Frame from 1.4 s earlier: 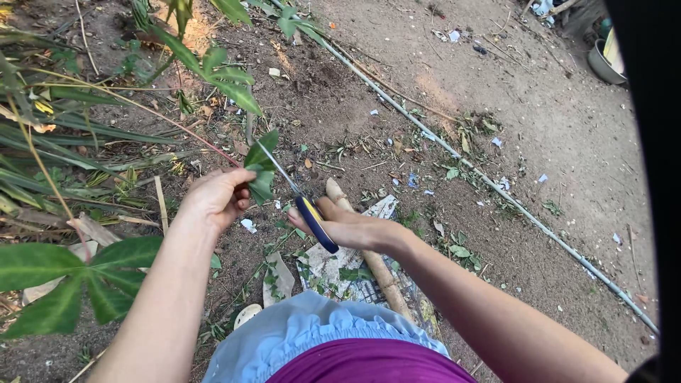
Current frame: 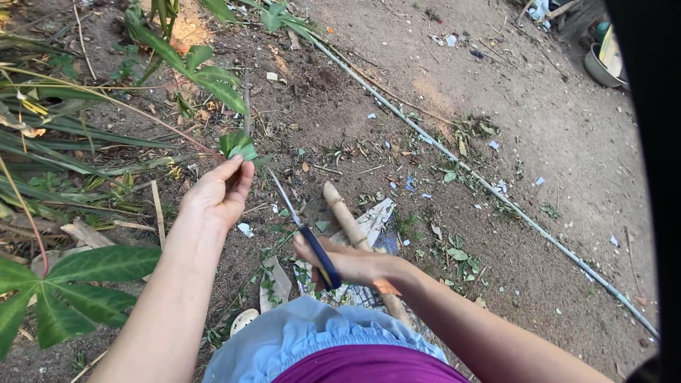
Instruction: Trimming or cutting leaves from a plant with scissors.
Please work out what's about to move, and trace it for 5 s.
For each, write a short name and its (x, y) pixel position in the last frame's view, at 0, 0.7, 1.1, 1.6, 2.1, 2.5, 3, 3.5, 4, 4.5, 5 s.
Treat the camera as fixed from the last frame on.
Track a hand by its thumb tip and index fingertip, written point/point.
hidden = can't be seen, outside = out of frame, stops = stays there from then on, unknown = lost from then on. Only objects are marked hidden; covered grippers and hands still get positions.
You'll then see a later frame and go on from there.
blue-handled scissors: (305, 234) (304, 224) (278, 194) (295, 215) (312, 210) (288, 230) (281, 232) (305, 242) (266, 224) (300, 203) (256, 213)
small green leaf on a long stalk: (237, 147) (235, 142) (251, 146) (248, 153) (242, 161) (252, 56) stops
large lobed green leaf on a long stalk: (55, 289) (55, 289) (55, 289) (55, 289) (55, 289) (55, 289) (199, 205) (226, 155) (215, 153) (203, 152) (197, 130)
left hand: (237, 156)/(238, 157) (222, 144)/(228, 147) (239, 148)/(242, 152) (240, 153)/(243, 157) (234, 157)/(239, 160) (104, 152)/outside (171, 180)/(190, 174) (177, 150)/(187, 146) (205, 161)/(197, 160) (203, 164)/(196, 165) (211, 156)/(208, 154)
right hand: (299, 231)/(301, 246) (297, 217)/(299, 242) (270, 198)/(276, 223) (287, 213)/(289, 242) (296, 215)/(307, 239) (280, 231)/(286, 256) (271, 238)/(277, 259) (296, 254)/(301, 253) (259, 231)/(266, 235) (285, 200)/(292, 229) (246, 217)/(257, 246)

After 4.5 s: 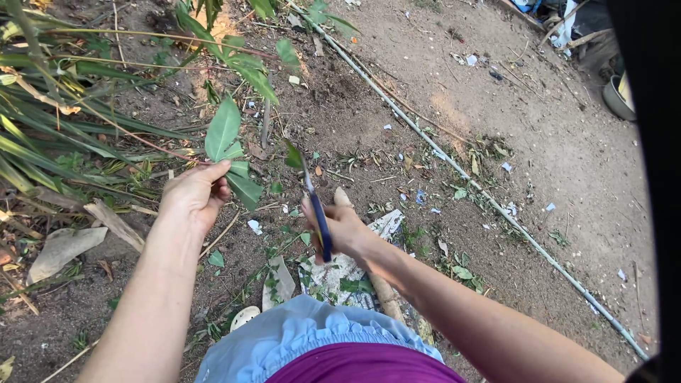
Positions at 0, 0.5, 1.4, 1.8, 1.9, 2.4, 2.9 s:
blue-handled scissors: (316, 205) (273, 211) (270, 192) (298, 227) (283, 231) (279, 201) (240, 202)
large lobed green leaf on a long stalk: (230, 149) (228, 129) (235, 144) (214, 158) (222, 160) (196, 161) (197, 157)
left hand: (226, 162)/(219, 162) (234, 155)/(232, 153) (228, 165)/(228, 165) (208, 161)/(210, 164) (210, 161)/(212, 165) (184, 166)/(186, 171) (173, 162)/(175, 165)
right hand: (302, 202)/(306, 231) (264, 214)/(271, 244) (259, 198)/(270, 219) (293, 222)/(296, 244) (279, 230)/(283, 244) (262, 202)/(270, 224) (233, 208)/(241, 226)

